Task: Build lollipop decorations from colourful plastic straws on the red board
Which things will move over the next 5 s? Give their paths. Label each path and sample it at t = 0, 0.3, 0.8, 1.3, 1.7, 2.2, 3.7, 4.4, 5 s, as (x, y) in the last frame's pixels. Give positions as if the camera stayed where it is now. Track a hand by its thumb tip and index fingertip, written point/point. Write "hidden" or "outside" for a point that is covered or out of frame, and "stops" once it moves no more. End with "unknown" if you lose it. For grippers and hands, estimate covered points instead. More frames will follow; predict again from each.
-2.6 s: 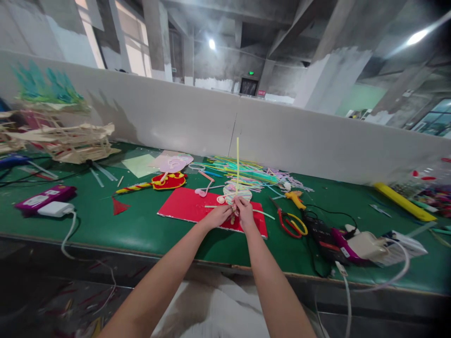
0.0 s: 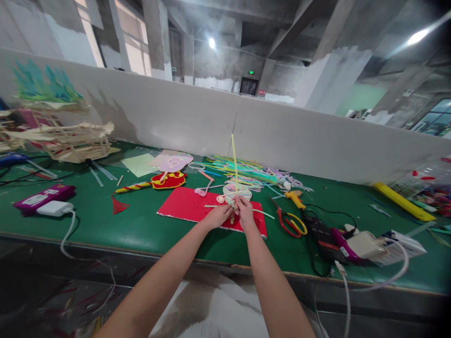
pale yellow pipe-cleaner straw: (235, 168) (235, 168) (238, 169) (237, 171) (237, 171) (243, 172) (254, 190) (247, 179) (255, 192)
left hand: (233, 209)/(234, 216) (234, 208)/(234, 218) (233, 209)/(233, 215) (231, 211)/(233, 216) (230, 212)/(233, 216) (233, 207)/(234, 213) (226, 199)/(225, 203) (232, 209)/(231, 213) (226, 198)/(225, 203)

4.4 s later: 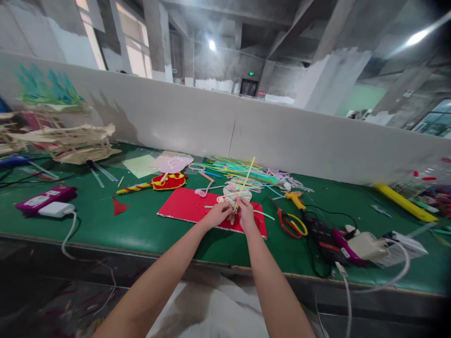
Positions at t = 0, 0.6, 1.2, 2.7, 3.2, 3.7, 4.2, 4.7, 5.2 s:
pale yellow pipe-cleaner straw: (247, 179) (255, 193) (252, 188) (256, 196) (254, 192) (247, 187) (252, 188) (243, 182) (252, 188)
left hand: (232, 209)/(232, 214) (227, 199)/(225, 204) (231, 204)/(229, 209) (224, 198)/(224, 203) (227, 200)/(225, 206) (232, 206)/(230, 210) (231, 203)/(228, 209) (234, 209)/(231, 214) (227, 199)/(226, 206)

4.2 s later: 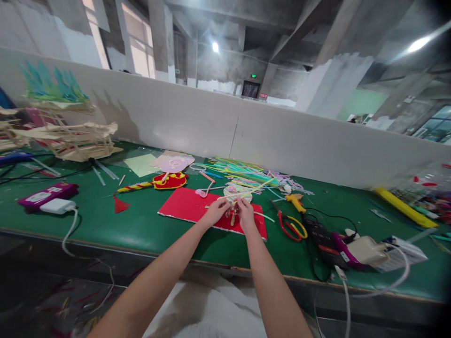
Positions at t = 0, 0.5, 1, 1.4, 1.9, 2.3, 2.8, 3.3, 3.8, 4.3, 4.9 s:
pale yellow pipe-cleaner straw: (252, 190) (244, 183) (253, 190) (239, 180) (257, 200) (236, 180) (255, 197) (245, 186) (244, 185) (249, 190) (251, 190)

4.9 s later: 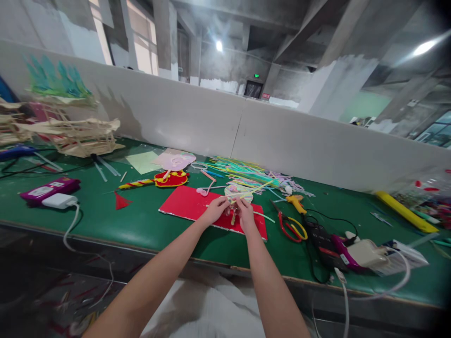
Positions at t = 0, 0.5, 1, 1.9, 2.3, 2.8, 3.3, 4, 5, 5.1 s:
pale yellow pipe-cleaner straw: (252, 190) (244, 184) (255, 198) (243, 183) (250, 191) (250, 190) (251, 192) stops

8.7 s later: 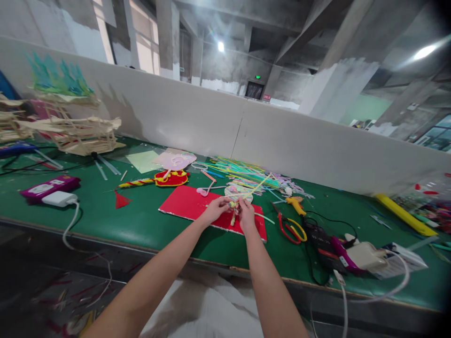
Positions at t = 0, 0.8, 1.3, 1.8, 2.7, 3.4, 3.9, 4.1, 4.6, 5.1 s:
pale yellow pipe-cleaner straw: (253, 191) (251, 191) (253, 192) (253, 191) (242, 182) (255, 196) (255, 197) stops

